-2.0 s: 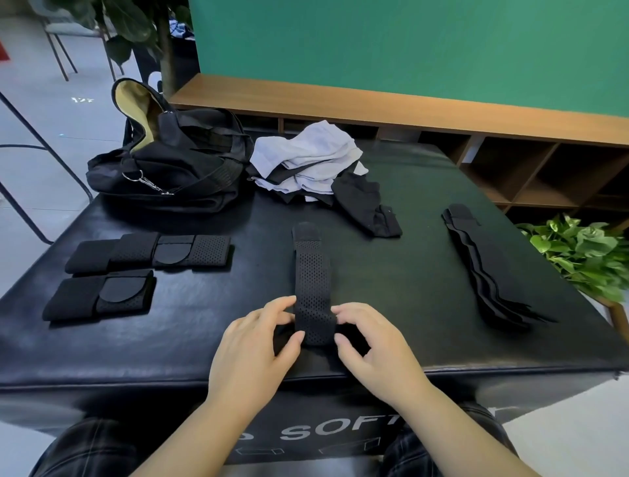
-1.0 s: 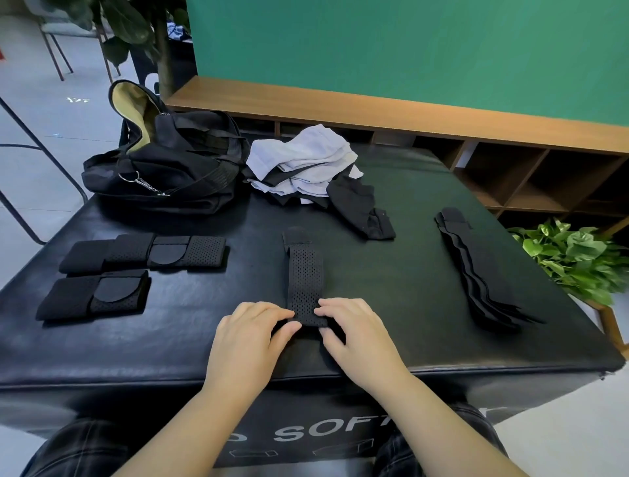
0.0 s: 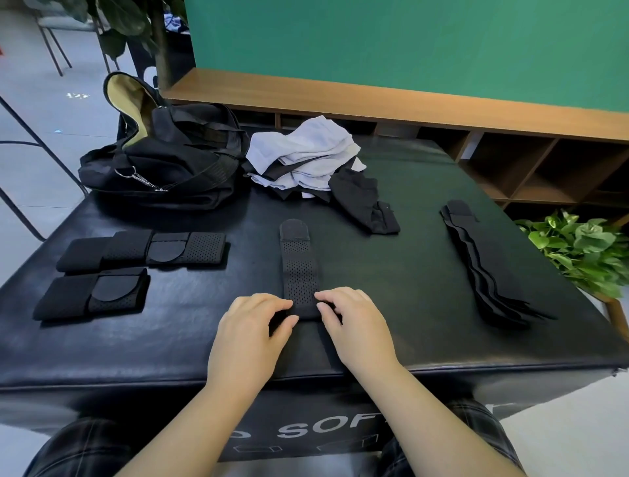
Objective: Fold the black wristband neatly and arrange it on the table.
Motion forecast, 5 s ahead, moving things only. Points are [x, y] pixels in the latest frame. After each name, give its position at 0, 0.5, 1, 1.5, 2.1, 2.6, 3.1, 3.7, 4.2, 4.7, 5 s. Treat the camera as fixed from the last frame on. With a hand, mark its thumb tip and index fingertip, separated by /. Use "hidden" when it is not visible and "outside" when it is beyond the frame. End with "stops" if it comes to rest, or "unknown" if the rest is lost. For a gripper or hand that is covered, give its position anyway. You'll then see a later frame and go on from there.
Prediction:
black wristband: [300, 271] [302, 272] [303, 271] [307, 280] [300, 272] [301, 269] [303, 272] [301, 289] [301, 290] [290, 292] [242, 299]
left hand: [293, 317]/[290, 305] [287, 318]/[287, 300] [288, 319]/[286, 300] [287, 313]/[286, 313] [288, 312]/[291, 288] [286, 308]/[292, 294] [287, 311]/[292, 296] [286, 313]/[289, 304] [297, 315]/[296, 294] [285, 326]/[280, 302] [241, 330]/[230, 307]
right hand: [319, 301]/[313, 292] [323, 309]/[310, 288] [313, 310]/[309, 297] [313, 314]/[328, 304] [318, 304]/[313, 279] [308, 297]/[312, 296] [306, 251]/[309, 229] [320, 296]/[307, 286] [319, 309]/[305, 289] [314, 323]/[301, 300] [271, 322]/[250, 292]

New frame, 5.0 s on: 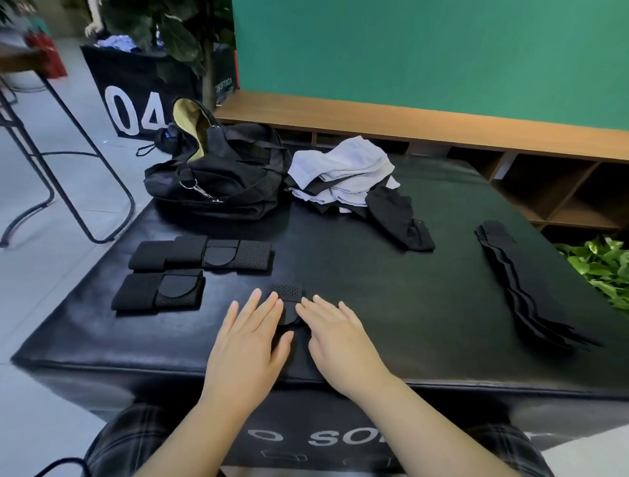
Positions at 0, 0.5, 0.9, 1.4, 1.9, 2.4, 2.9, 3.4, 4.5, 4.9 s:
black wristband: [288, 304] [235, 293] [218, 284] [226, 281] [215, 284] stops
black wristband: [526, 282] [526, 282] [526, 282] [526, 282] [526, 282] [526, 282] [526, 282] [526, 282] [458, 273] [427, 295]
left hand: [287, 333]/[274, 311] [241, 324]/[224, 300] [225, 312]/[202, 276] [233, 312]/[213, 280] [326, 312]/[303, 265] [380, 324]/[362, 291] [377, 332]/[368, 299] [375, 332]/[367, 308] [375, 335]/[369, 310] [395, 354]/[398, 310]
right hand: [313, 328]/[294, 298] [262, 318]/[243, 289] [241, 313]/[228, 279] [276, 307]/[265, 273] [364, 311]/[368, 277] [446, 324]/[452, 293] [554, 348]/[548, 328] [564, 332]/[585, 310] [498, 325]/[497, 316] [419, 346]/[422, 340]

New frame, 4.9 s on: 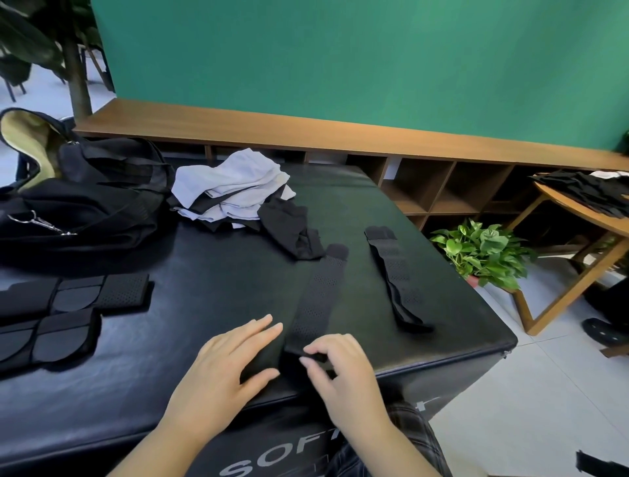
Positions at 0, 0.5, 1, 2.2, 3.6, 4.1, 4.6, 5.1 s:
black wristband: [316, 301] [300, 317] [297, 329] [302, 320] [252, 312] [249, 310] [250, 304] [249, 298]
left hand: [279, 370]/[282, 324] [254, 372]/[278, 367] [247, 390]/[275, 366] [253, 392]/[271, 371] [241, 367]/[235, 340] [245, 374]/[235, 341] [243, 352]/[239, 337] [227, 350]/[224, 339]
right hand: [302, 356]/[304, 349] [312, 324]/[306, 314] [297, 277]/[296, 260] [304, 311]/[313, 291] [270, 349]/[271, 348] [267, 355]/[257, 327] [259, 357]/[253, 333] [252, 348]/[254, 341]

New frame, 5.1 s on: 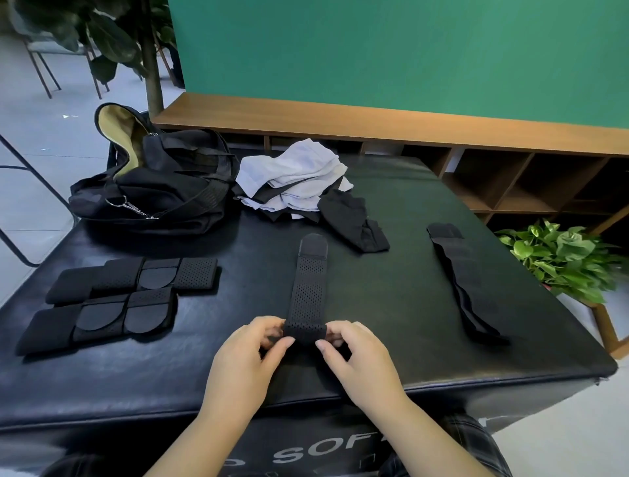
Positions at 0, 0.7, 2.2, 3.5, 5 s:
black wristband: [309, 290] [304, 289] [294, 297] [302, 296] [289, 313]
left hand: [290, 340]/[289, 330] [289, 346]/[291, 326] [285, 339]/[283, 317] [277, 335]/[287, 325] [285, 352]/[281, 331]
right hand: [315, 341]/[316, 334] [315, 331]/[311, 315] [311, 337]/[304, 312] [307, 281]/[319, 254] [311, 355]/[298, 330]

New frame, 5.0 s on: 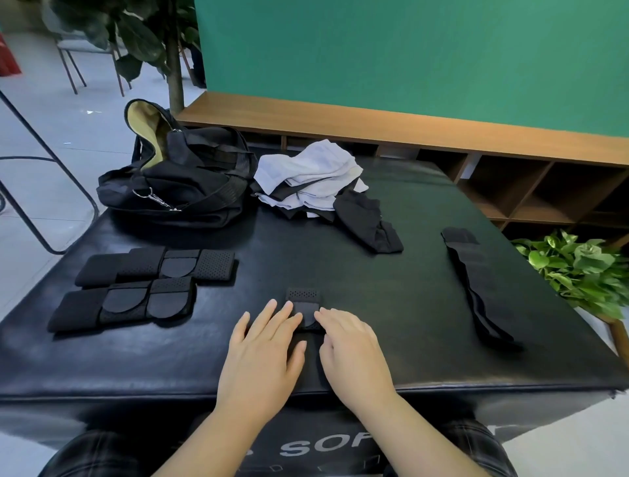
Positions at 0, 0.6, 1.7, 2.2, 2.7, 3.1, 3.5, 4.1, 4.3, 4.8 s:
black wristband: [304, 308] [229, 306] [211, 298] stops
black wristband: [481, 285] [481, 285] [481, 285] [481, 285] [481, 285] [481, 285] [480, 283] [453, 285] [436, 296] [391, 317]
left hand: [299, 344]/[295, 325] [239, 348]/[224, 321] [267, 325]/[270, 301] [325, 333]/[324, 318] [324, 347]/[329, 332] [325, 349]/[328, 336] [325, 350]/[328, 336] [323, 349]/[328, 335] [326, 351]/[330, 335] [339, 367]/[354, 342]
right hand: [324, 350]/[311, 325] [270, 329]/[239, 298] [315, 325]/[294, 309] [405, 330]/[398, 314] [496, 348]/[495, 323] [500, 334]/[515, 313] [507, 333]/[498, 320] [468, 334]/[468, 321] [428, 348]/[432, 341] [353, 372]/[351, 357]

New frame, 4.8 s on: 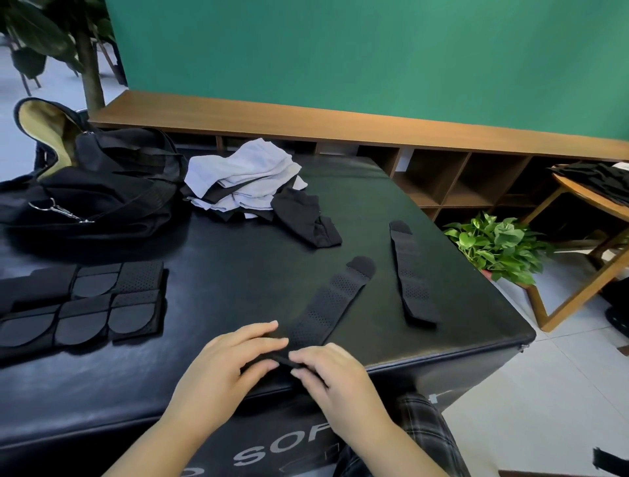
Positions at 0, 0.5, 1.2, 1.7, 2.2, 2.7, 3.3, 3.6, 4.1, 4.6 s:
black wristband: [326, 309] [315, 319] [270, 319] [261, 302] [263, 306] [263, 309] [261, 307] [261, 304] [258, 297] [256, 296]
left hand: [277, 365]/[291, 338] [261, 366]/[283, 348] [267, 396]/[261, 383] [259, 366]/[245, 382] [255, 346]/[246, 315] [263, 358]/[255, 344] [251, 365]/[255, 331] [258, 348]/[253, 331] [243, 343]/[237, 334] [240, 333]/[247, 325]
right hand: [292, 368]/[289, 354] [319, 315]/[326, 292] [260, 349]/[253, 310] [254, 312]/[248, 281] [280, 300]/[276, 278] [278, 347]/[274, 339] [275, 362]/[270, 325] [277, 353]/[267, 327] [276, 330]/[275, 331] [273, 314]/[274, 314]

